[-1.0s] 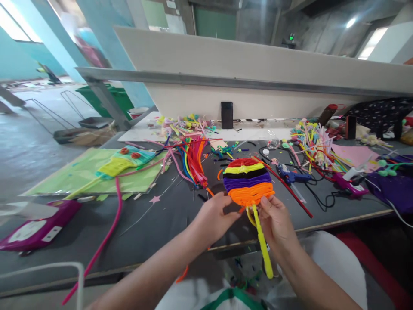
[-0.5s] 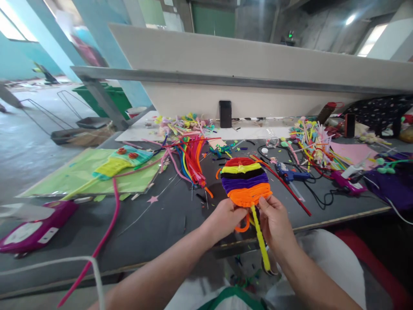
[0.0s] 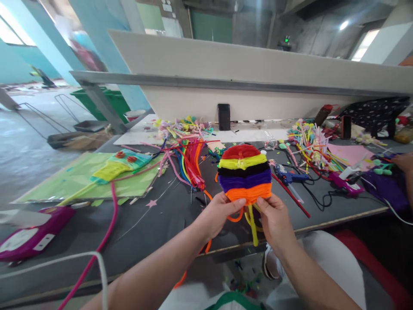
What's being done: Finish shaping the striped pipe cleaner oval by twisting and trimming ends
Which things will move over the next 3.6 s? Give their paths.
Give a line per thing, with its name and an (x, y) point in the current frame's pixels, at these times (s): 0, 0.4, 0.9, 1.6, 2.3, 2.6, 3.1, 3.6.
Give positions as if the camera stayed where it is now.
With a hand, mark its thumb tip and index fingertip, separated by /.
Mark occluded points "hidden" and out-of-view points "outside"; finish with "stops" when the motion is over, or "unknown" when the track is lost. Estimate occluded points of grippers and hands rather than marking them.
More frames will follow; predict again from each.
left hand: (245, 202)/(249, 195) (248, 191)/(250, 194) (246, 190)/(250, 193) (245, 198)/(246, 198) (250, 201)/(251, 199) (248, 197)/(249, 196) (246, 201)/(247, 203) (245, 194)/(241, 200)
right hand: (257, 198)/(258, 192) (261, 196)/(258, 191) (254, 195)/(252, 194) (250, 197)/(251, 201) (253, 197)/(253, 197) (252, 198)/(251, 197) (250, 198)/(249, 200) (259, 195)/(256, 193)

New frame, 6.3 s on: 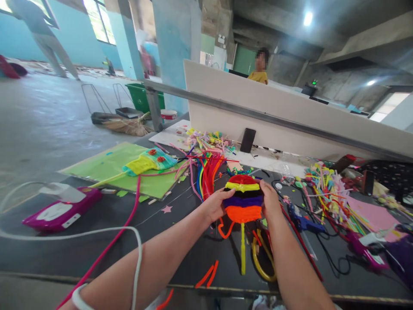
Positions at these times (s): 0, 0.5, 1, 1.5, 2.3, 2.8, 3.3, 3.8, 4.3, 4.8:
striped pipe cleaner oval with yellow stem: (244, 199) (242, 196) (249, 195) (247, 194) (243, 188) (239, 184) (238, 184) (240, 184) (241, 186) (241, 189)
scissors with yellow and red handles: (261, 244) (261, 244) (261, 244) (261, 244) (261, 244) (272, 248) (287, 242) (278, 229) (276, 224) (277, 225)
left hand: (236, 190)/(239, 186) (235, 189)/(237, 184) (242, 205)/(248, 201) (249, 216)/(247, 212) (243, 206)/(241, 207) (239, 199)/(236, 202) (239, 197)/(240, 199) stops
right hand: (266, 178)/(262, 176) (262, 216)/(260, 217) (264, 210)/(265, 215) (264, 210)/(263, 216) (267, 228)/(266, 220) (276, 258)/(272, 232) (282, 251)/(284, 225) (279, 238)/(280, 218) (278, 229)/(279, 215) (276, 227)/(278, 220)

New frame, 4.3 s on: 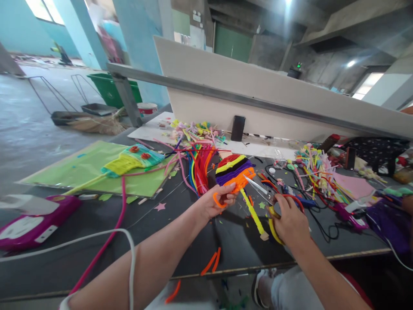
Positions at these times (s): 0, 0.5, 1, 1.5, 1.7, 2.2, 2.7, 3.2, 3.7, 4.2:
striped pipe cleaner oval with yellow stem: (235, 174) (235, 176) (230, 172) (241, 177) (246, 182) (253, 182) (256, 239) (260, 246) (253, 252) (255, 253)
scissors with yellow and red handles: (273, 205) (274, 206) (280, 207) (268, 234) stops
left hand: (235, 186)/(237, 189) (236, 187)/(238, 188) (235, 184)/(235, 187) (244, 195)/(242, 194) (247, 201)/(244, 200) (253, 208)/(254, 201) (248, 216)/(258, 200) (252, 220)/(263, 211) (254, 218)/(258, 220) (254, 215)/(251, 219)
right hand: (275, 210)/(275, 197) (272, 208)/(274, 201) (272, 206)/(274, 203) (265, 209)/(263, 201) (262, 200)/(257, 197) (271, 202)/(269, 202) (264, 207)/(258, 204) (261, 214)/(257, 212) (254, 219)/(253, 220) (253, 223)/(253, 222)

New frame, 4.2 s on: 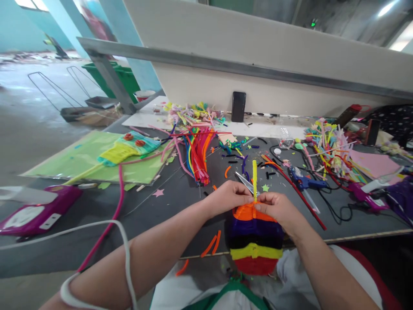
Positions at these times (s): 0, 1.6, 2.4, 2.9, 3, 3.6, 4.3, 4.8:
striped pipe cleaner oval with yellow stem: (256, 237) (324, 198) (267, 164) (251, 171) (252, 172) (243, 186) (239, 183) (232, 178)
left hand: (254, 199)/(252, 203) (255, 202)/(262, 204) (253, 190)/(257, 183) (245, 178)/(248, 170) (243, 176)/(248, 169) (231, 162)/(242, 163) (227, 159)/(237, 163) (220, 154)/(231, 157)
right hand: (253, 207)/(254, 206) (282, 194)/(271, 209) (265, 194)/(261, 194) (258, 196)/(255, 201) (259, 196)/(256, 204) (257, 203)/(257, 213) (252, 215)/(256, 222) (251, 222)/(252, 231)

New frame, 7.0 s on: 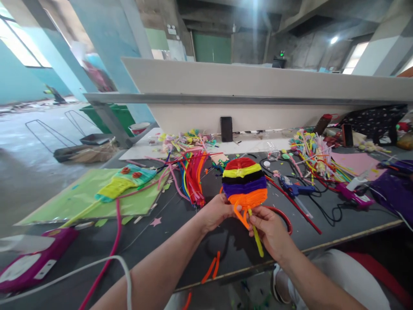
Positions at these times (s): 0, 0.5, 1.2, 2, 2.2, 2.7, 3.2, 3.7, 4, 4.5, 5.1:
striped pipe cleaner oval with yellow stem: (245, 183) (244, 183) (237, 182) (244, 186) (242, 185) (237, 181) (237, 180) (237, 182) (235, 185) (245, 178) (256, 183)
left hand: (243, 209)/(247, 205) (241, 209)/(244, 210) (243, 203)/(247, 197) (245, 206)/(247, 207) (243, 205)/(245, 204) (243, 201)/(245, 199) (244, 205)/(246, 199) (246, 212)/(247, 209) (249, 211)/(251, 206) (252, 207)/(254, 209) (247, 207)/(248, 208)
right hand: (249, 218)/(249, 213) (249, 220)/(250, 216) (245, 220)/(245, 208) (253, 209)/(258, 215) (253, 207)/(256, 212) (253, 213)/(250, 209) (249, 208)/(251, 208) (245, 209)/(247, 214) (250, 211)/(252, 213) (254, 205)/(255, 209) (253, 208)/(252, 196)

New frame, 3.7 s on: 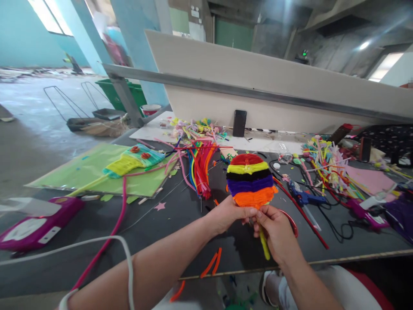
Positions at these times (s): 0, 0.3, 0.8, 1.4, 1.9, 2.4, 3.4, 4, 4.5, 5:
striped pipe cleaner oval with yellow stem: (250, 181) (248, 184) (259, 178) (272, 186) (274, 192) (282, 188) (272, 186) (274, 182) (274, 181) (281, 191)
left hand: (257, 214)/(257, 211) (260, 214)/(261, 208) (263, 210)/(265, 212) (260, 210)/(260, 210) (261, 214)/(256, 217) (261, 218)/(261, 227) (265, 219)/(265, 224) (260, 213)/(260, 218) (260, 211)/(261, 214) (261, 218)/(264, 222)
right hand: (256, 211)/(257, 216) (261, 213)/(262, 216) (265, 208)/(265, 212) (267, 212)/(266, 198) (262, 211)/(262, 202) (264, 209)/(266, 203) (264, 215)/(260, 208) (259, 220)/(260, 207) (263, 216)/(260, 215) (262, 218)/(264, 220)

